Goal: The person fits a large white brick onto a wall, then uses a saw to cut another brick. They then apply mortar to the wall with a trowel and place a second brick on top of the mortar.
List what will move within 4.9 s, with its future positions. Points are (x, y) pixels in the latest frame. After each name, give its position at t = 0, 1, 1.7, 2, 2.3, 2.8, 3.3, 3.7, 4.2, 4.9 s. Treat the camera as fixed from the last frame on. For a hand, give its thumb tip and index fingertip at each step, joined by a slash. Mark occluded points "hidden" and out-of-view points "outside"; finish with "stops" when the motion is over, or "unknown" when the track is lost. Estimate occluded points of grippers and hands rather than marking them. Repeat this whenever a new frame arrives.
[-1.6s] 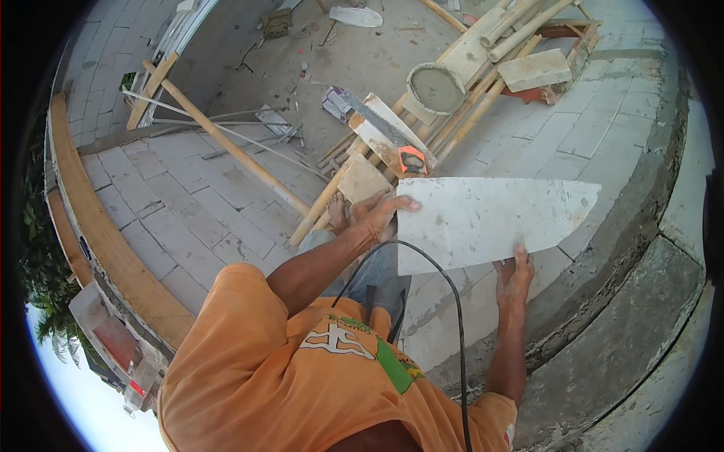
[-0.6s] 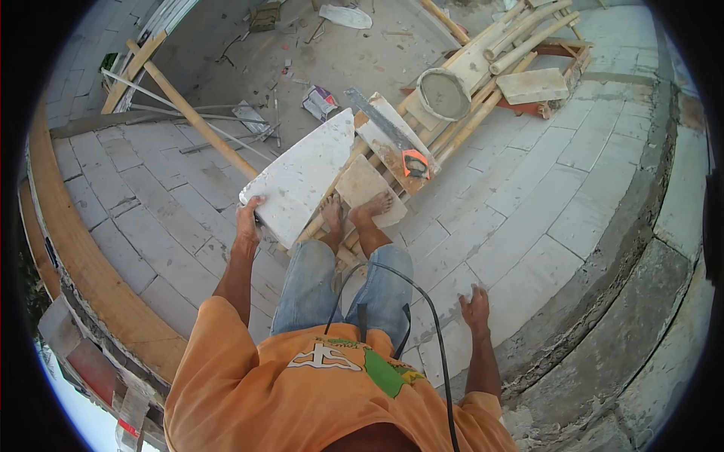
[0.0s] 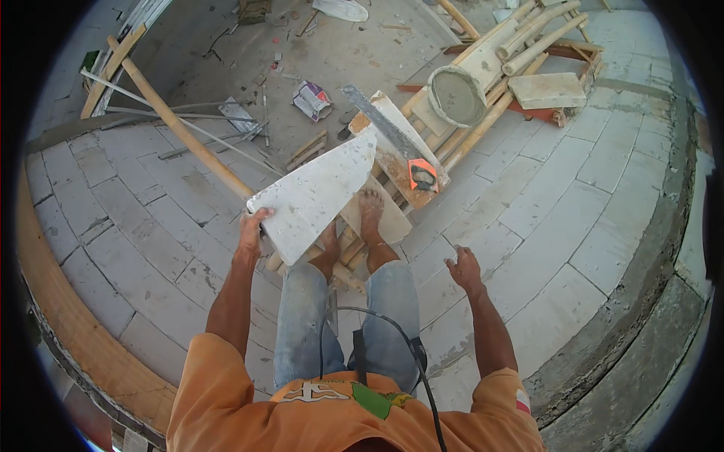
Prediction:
white tapered brick: (313, 197) (330, 160) (325, 148) (329, 151) (337, 148) (342, 148) (357, 157) stops
hand saw with orange handle: (395, 138) (397, 138) (403, 144) (404, 152) (408, 150) (434, 129) (412, 149) (404, 152) stops
left hand: (269, 210)/(269, 199) (280, 165)/(287, 160) (273, 168)/(280, 159) (276, 169)/(284, 161) (281, 165)/(290, 160) (293, 165)/(302, 163) (315, 167)/(320, 168) (317, 165)/(320, 167) (326, 133)/(314, 111) (388, 172)/(382, 132)
right hand: (447, 261)/(457, 246) (422, 188)/(420, 179) (429, 189)/(429, 182) (431, 195)/(433, 192) (430, 196)/(432, 193) (440, 172)/(442, 169) (423, 196)/(431, 186) (414, 199)/(422, 188) stops

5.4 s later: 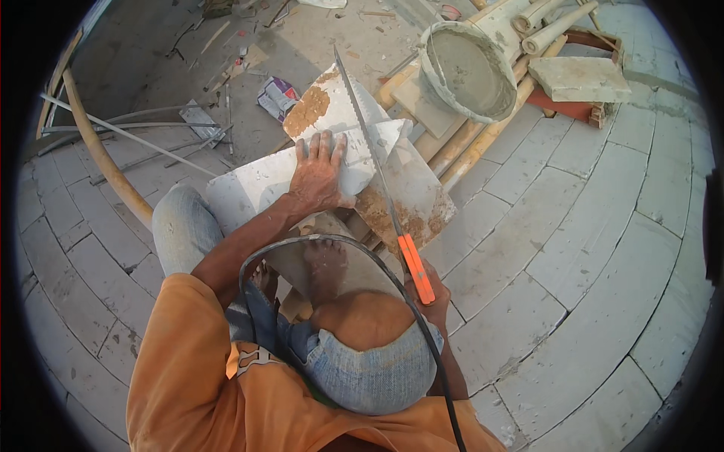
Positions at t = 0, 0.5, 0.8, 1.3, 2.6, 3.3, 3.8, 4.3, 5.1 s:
right hand: (409, 281)/(418, 257) (406, 294)/(419, 266) (405, 294)/(414, 269) (410, 285)/(418, 263) (409, 286)/(416, 268) (407, 282)/(416, 261) (404, 272)/(412, 252) (409, 280)/(418, 261) (402, 264)/(409, 244)

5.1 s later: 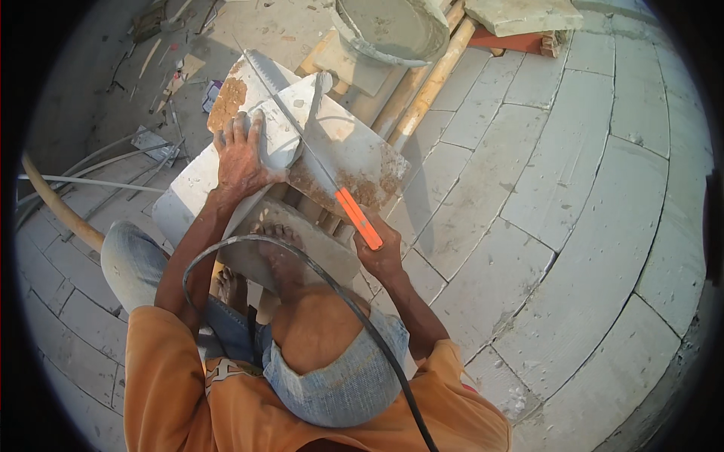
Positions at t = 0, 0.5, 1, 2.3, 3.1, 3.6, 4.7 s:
white tapered brick: (235, 160) (232, 160) (232, 161) (287, 158) (285, 158) (282, 161) (279, 156)
hand saw with orange handle: (313, 155) (319, 168) (313, 160) (372, 195) (365, 196) (366, 234) (357, 191)
left hand: (278, 173)/(258, 109) (275, 176)/(255, 111) (275, 176)/(257, 113) (332, 192)/(344, 127) (330, 191)/(343, 129) (330, 190)/(346, 129) (328, 186)/(342, 125)
right hand: (358, 234)/(360, 211) (367, 250)/(370, 228) (357, 242)/(362, 218) (388, 287)/(394, 268) (378, 286)/(388, 268) (377, 309)/(384, 295) (371, 278)/(381, 260)

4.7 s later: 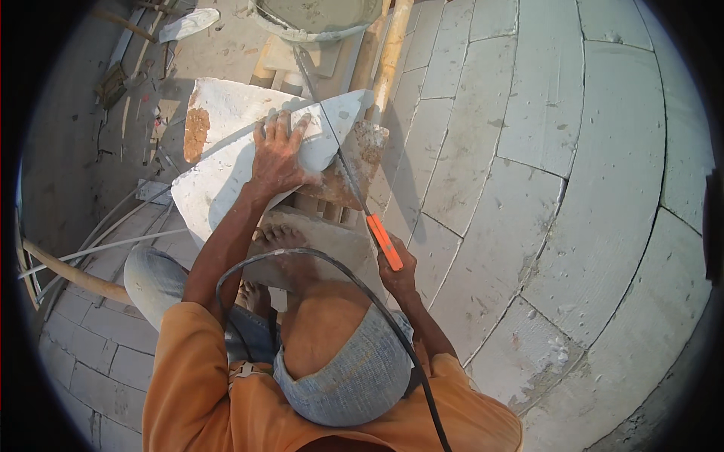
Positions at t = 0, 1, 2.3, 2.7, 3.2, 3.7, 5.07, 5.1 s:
white tapered brick: (260, 164) (260, 154) (246, 160) (240, 162) (243, 163) (246, 159) (233, 175) (230, 177)
hand saw with orange handle: (348, 174) (370, 201) (422, 166) (416, 42) (390, 34) (365, 51) (337, 63) (337, 63)
left hand: (317, 178)/(310, 115) (313, 165)/(302, 106) (310, 176)/(303, 105) (317, 172)/(308, 106) (314, 178)/(303, 110) (311, 178)/(302, 108) (179, 180)/(199, 178) (181, 180)/(200, 177)
right hand: (385, 256)/(391, 236) (398, 286)/(406, 269) (416, 251)/(422, 243) (426, 108)/(435, 93) (400, 77)/(401, 54) (375, 96)/(373, 70) (314, 108)/(322, 95) (315, 108)/(325, 95)

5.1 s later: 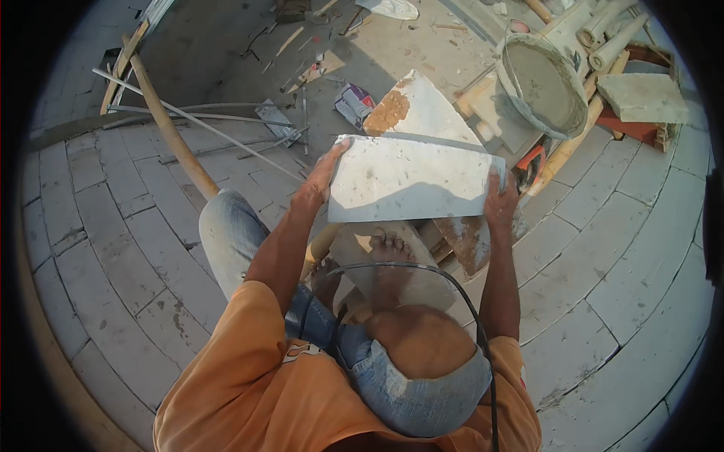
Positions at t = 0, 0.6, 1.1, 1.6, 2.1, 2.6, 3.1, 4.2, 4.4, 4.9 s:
white tapered brick: (412, 179) (410, 181) (446, 177) (446, 167) (434, 174) (442, 165) stops
left hand: (343, 140)/(356, 149) (358, 149)/(362, 139) (393, 153)/(386, 145) (347, 146)/(334, 144) (79, 306)/(98, 260) unknown
right hand: (493, 171)/(502, 164) (494, 183)/(511, 183) (521, 168)/(538, 166) (530, 179)/(550, 180) (479, 177)/(489, 167) (321, 222)/(348, 189) unknown

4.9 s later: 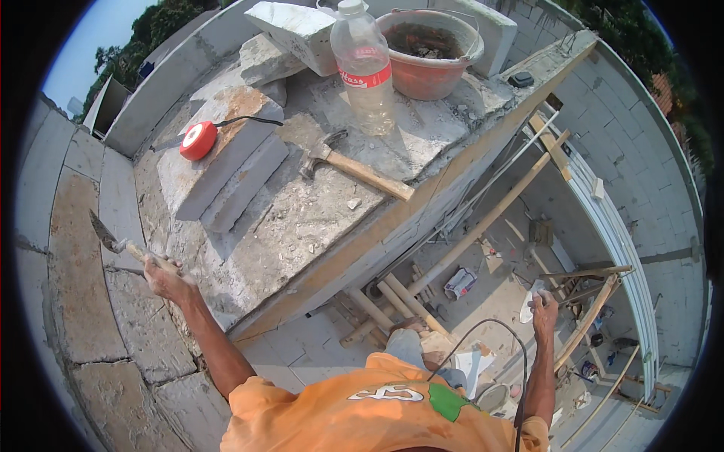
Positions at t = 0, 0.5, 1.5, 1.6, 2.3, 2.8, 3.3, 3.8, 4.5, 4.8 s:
mortar trowel: (124, 244) (511, 227) outside outside outside outside outside outside outside outside
left hand: (146, 258)/(154, 256) (482, 288)/(473, 275) (513, 358)/(513, 352) (507, 351)/(507, 347) (467, 294)/(463, 288) (470, 294)/(466, 288) (498, 327)/(494, 323) (507, 355)/(504, 349) (499, 387)/(495, 381) (490, 389)/(487, 383)
right hand: (535, 294)/(537, 291) (549, 326)/(546, 304) outside outside outside outside outside outside outside outside

